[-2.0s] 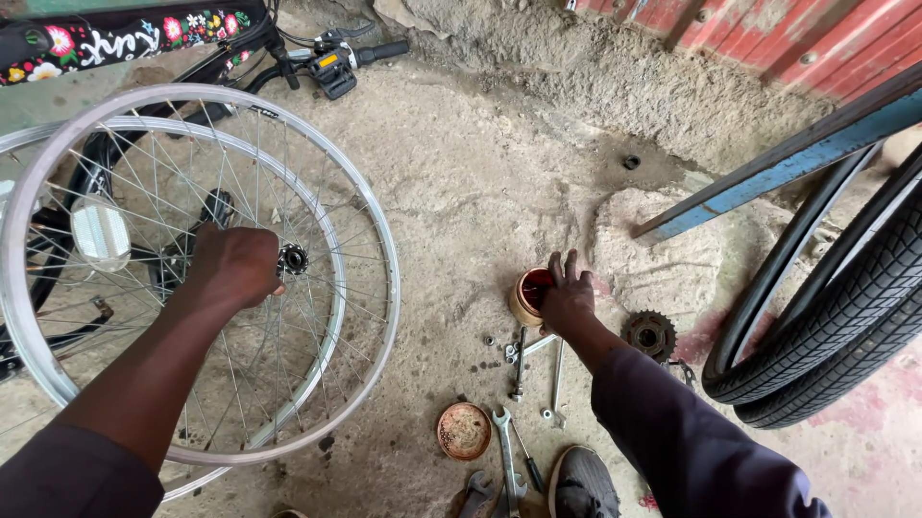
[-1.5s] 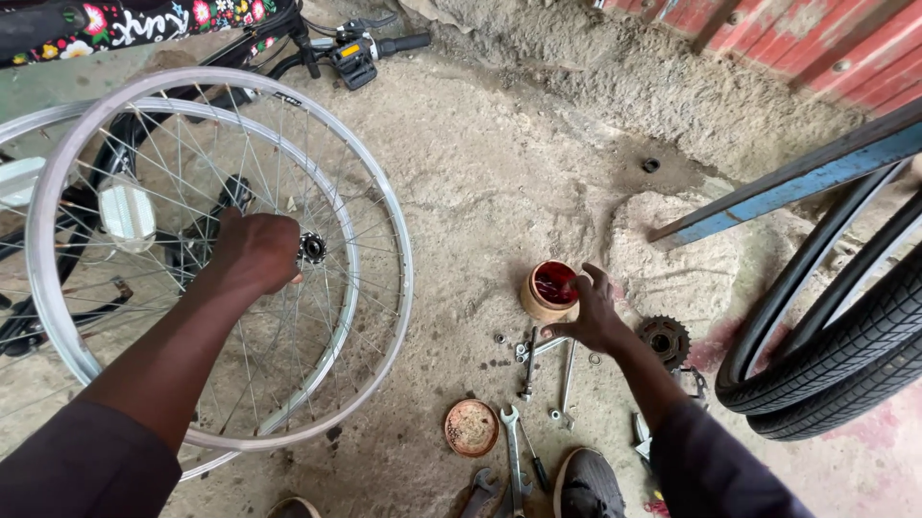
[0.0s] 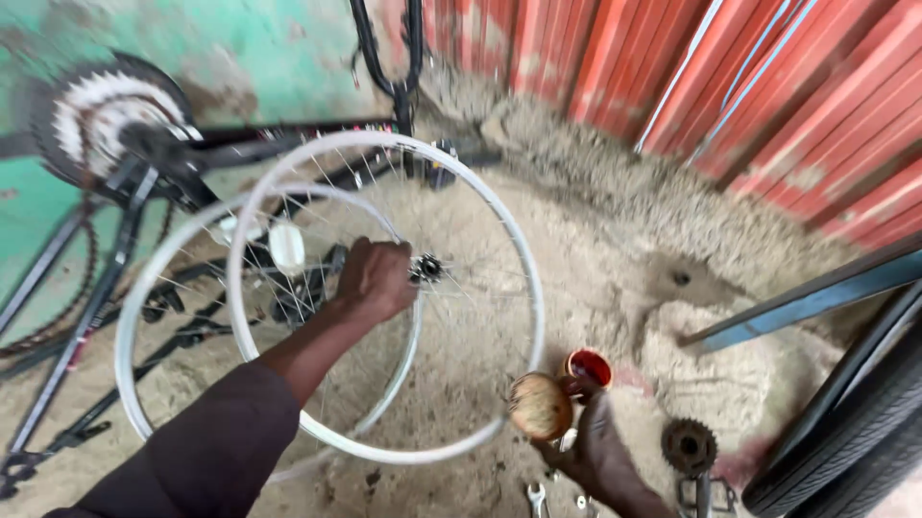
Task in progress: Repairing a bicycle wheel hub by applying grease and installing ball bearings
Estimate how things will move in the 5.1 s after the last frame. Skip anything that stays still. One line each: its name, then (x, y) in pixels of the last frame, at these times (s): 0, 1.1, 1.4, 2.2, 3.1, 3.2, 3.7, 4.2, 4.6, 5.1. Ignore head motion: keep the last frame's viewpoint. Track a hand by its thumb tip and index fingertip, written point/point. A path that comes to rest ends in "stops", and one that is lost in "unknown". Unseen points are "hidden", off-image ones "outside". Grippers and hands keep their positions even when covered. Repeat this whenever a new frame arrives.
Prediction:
silver spoked bicycle wheel: (409, 276) (478, 397) (477, 381) (458, 373) (450, 369) (450, 368) (442, 362) (442, 362) (440, 362) (446, 373)
round copper-colored lid with ball bearings: (539, 407) (488, 365) (442, 382) (178, 510) stops
left hand: (394, 285)/(392, 278) (454, 410)/(428, 416) (449, 394)/(426, 401) (428, 394)/(413, 389) (425, 392)/(404, 390) (424, 391)/(404, 391) (416, 381)/(400, 381) (421, 377)/(401, 382) (420, 378)/(401, 380) (419, 388)/(397, 393)
right hand: (536, 441)/(572, 377) (509, 338)/(593, 243) (496, 340)/(570, 233) (461, 439)/(453, 379) (483, 430)/(473, 364) (487, 423)/(474, 354) (469, 433)/(455, 347) (449, 446)/(442, 361) (500, 431)/(433, 367) (541, 404)/(622, 219)

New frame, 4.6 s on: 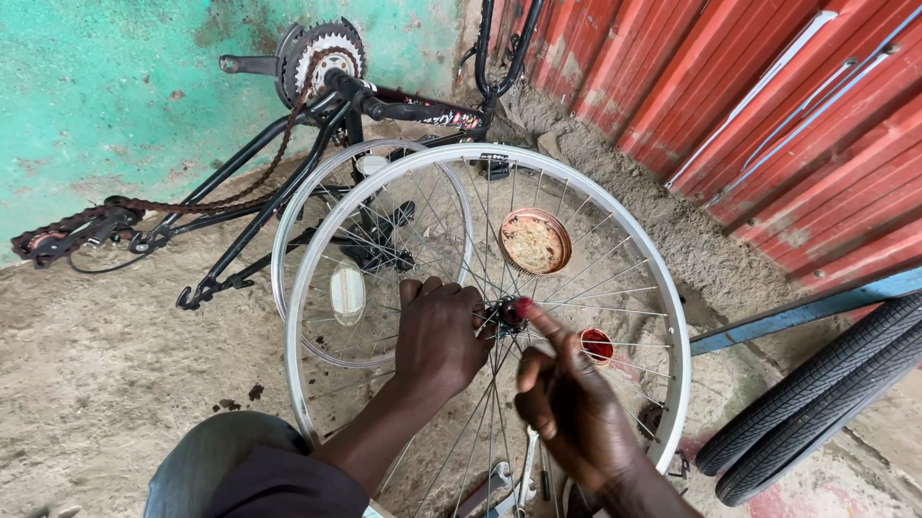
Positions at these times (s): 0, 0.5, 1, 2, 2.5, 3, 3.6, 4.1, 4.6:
silver spoked bicycle wheel: (504, 317) (503, 328) (495, 347) (521, 314) (492, 294) (485, 296) (524, 327) stops
round copper-colored lid with ball bearings: (534, 242) (534, 242) (534, 242) (620, 301) (576, 296) (568, 307) (602, 280) (597, 274) (623, 322)
left hand: (485, 327)/(473, 323) (478, 337)/(466, 334) (465, 348)/(461, 342) (464, 297)/(460, 280) (494, 334)/(468, 317) (482, 317)/(464, 314) (498, 349)/(496, 335) (496, 341)/(497, 330) (494, 338)/(495, 326)
right hand: (580, 332)/(521, 304) (581, 351)/(658, 239) (595, 345)/(637, 242) (613, 341)/(660, 260) (566, 330)/(629, 273) (545, 347)/(638, 251) (567, 304)/(641, 243) (578, 298)/(590, 262) (556, 334)/(537, 315)

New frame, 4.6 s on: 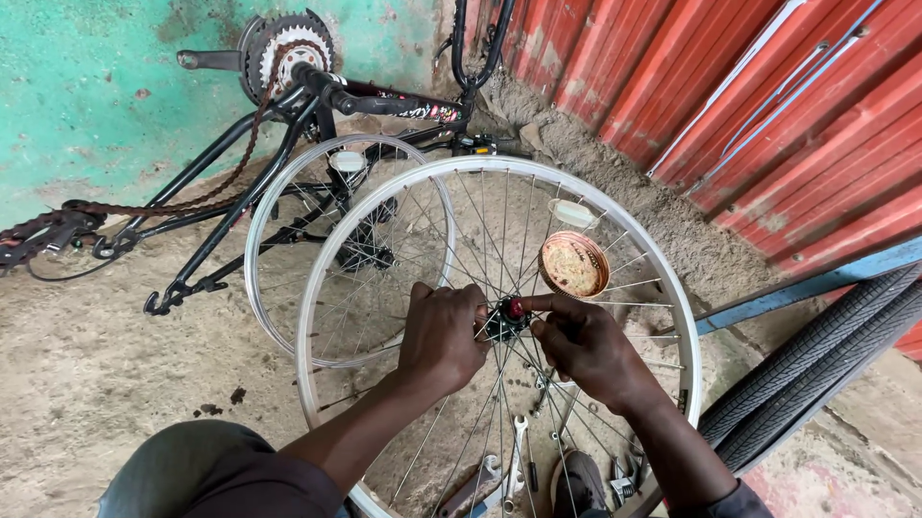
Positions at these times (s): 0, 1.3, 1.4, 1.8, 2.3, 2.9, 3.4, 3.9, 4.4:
silver spoked bicycle wheel: (506, 319) (509, 324) (510, 329) (514, 345) (511, 344) (509, 333) (505, 331) stops
round copper-colored lid with ball bearings: (573, 265) (573, 265) (573, 265) (573, 265) (573, 265) (573, 265) (573, 265) (573, 265) (582, 286)
left hand: (479, 334)/(479, 322) (476, 340)/(479, 322) (476, 342)/(480, 324) (478, 353)/(486, 335) (475, 350)/(482, 335) (472, 346)/(482, 325) stops
right hand: (540, 328)/(520, 310) (532, 354)/(533, 306) (523, 369)/(527, 313) (518, 402)/(528, 340) (516, 408)/(532, 349) (529, 381)/(531, 336) (521, 388)/(516, 339) (526, 367)/(519, 322) (571, 312)/(608, 254)

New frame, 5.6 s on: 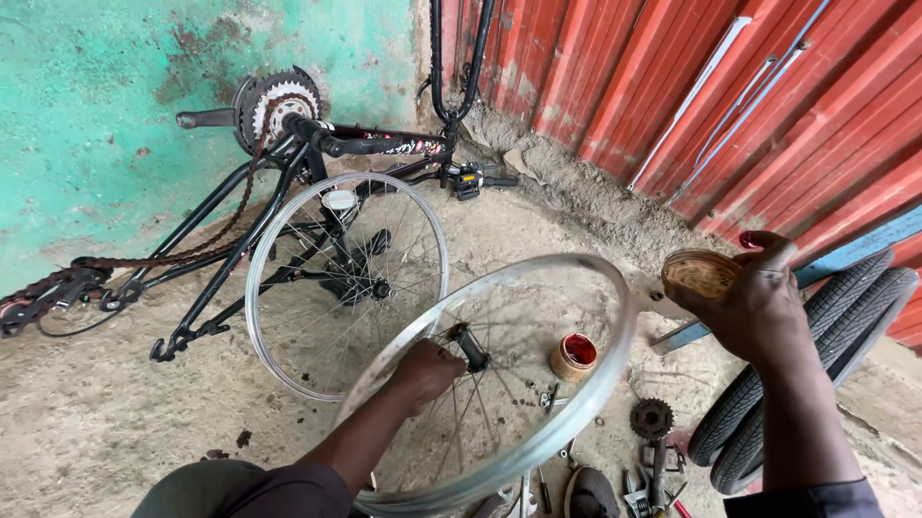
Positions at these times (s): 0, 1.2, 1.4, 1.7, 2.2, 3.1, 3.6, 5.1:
silver spoked bicycle wheel: (470, 360) (543, 343) (545, 337) (543, 340) (525, 325) (510, 295) (521, 280) (496, 293)
round copper-colored lid with ball bearings: (702, 279) (587, 254) (596, 251) (590, 254) (516, 216) stops
left hand: (458, 368)/(446, 379) (518, 415)/(539, 431) (517, 413)/(543, 430) (518, 386)/(552, 403) (506, 365)/(538, 377) (482, 325)/(515, 344) (229, 241)/(222, 225) (474, 317)/(467, 306)
right hand: (670, 295)/(749, 238) (542, 284)/(611, 237) (549, 280)/(619, 231) (552, 288)/(623, 228) (630, 277)/(679, 241) (552, 327)/(582, 279) (560, 315)/(590, 272) (509, 333)/(502, 281)

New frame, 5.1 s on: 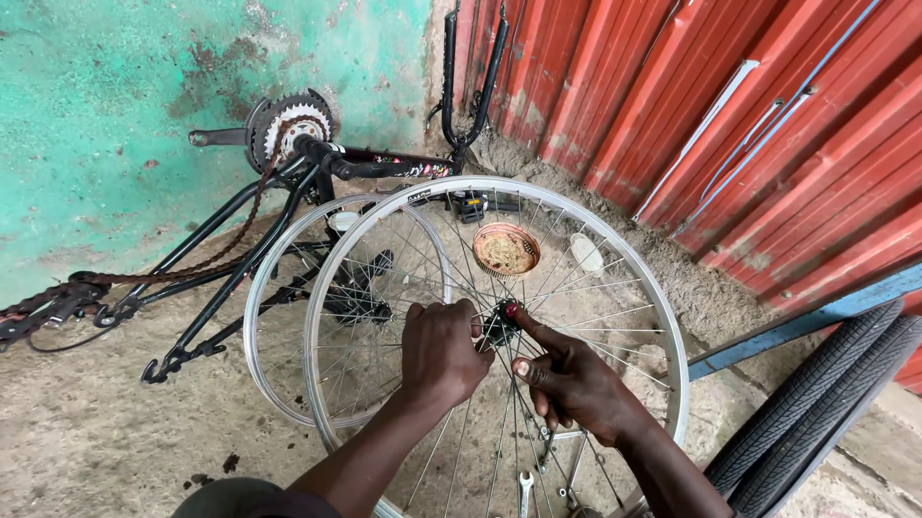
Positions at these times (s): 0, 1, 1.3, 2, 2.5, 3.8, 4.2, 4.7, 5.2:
silver spoked bicycle wheel: (501, 322) (507, 324) (508, 328) (503, 330) (491, 336) (474, 318) (486, 329) stops
left hand: (478, 345)/(472, 334) (477, 350)/(477, 338) (481, 351)/(479, 342) (472, 353)/(465, 341) (457, 349)/(453, 332) (474, 341)/(447, 341) (480, 351)/(458, 349) stops
right hand: (515, 363)/(509, 311) (534, 343)/(515, 317) (544, 325)/(513, 322) (576, 335)/(625, 257) (559, 340)/(592, 280) (512, 343)/(545, 299) (490, 358)/(489, 314) (497, 356)/(494, 325) (498, 351)/(495, 336)

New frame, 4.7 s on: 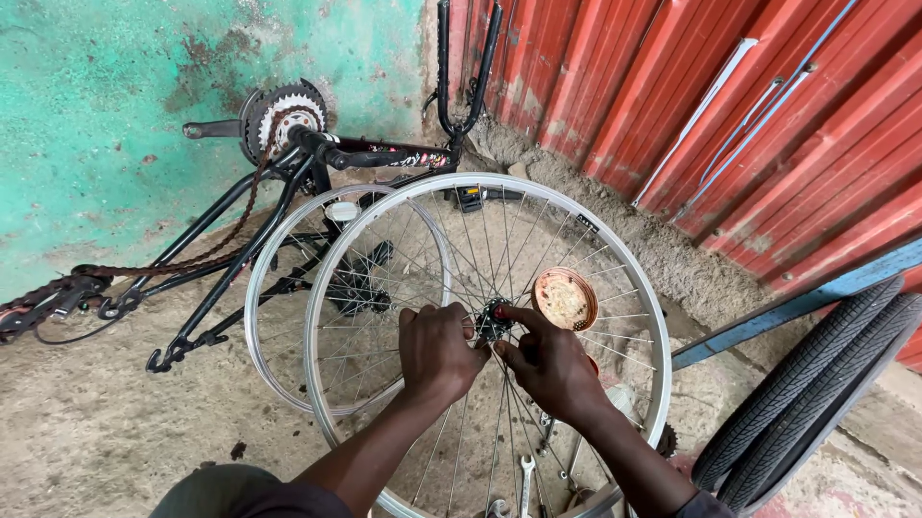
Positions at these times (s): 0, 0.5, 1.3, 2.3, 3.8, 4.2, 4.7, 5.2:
silver spoked bicycle wheel: (491, 321) (492, 322) (479, 310) (520, 372) (515, 314) (490, 318) stops
left hand: (479, 342)/(465, 339) (480, 345)/(466, 340) (465, 332)/(451, 326) (487, 379)/(481, 367) (504, 354)/(469, 338) (483, 346)/(456, 342) stops
right hand: (500, 347)/(496, 315) (501, 342)/(497, 326) (574, 324)/(645, 245) (546, 333)/(588, 266) (533, 342)/(577, 312) (509, 348)/(548, 310) (510, 347)/(505, 311) (508, 352)/(501, 319)

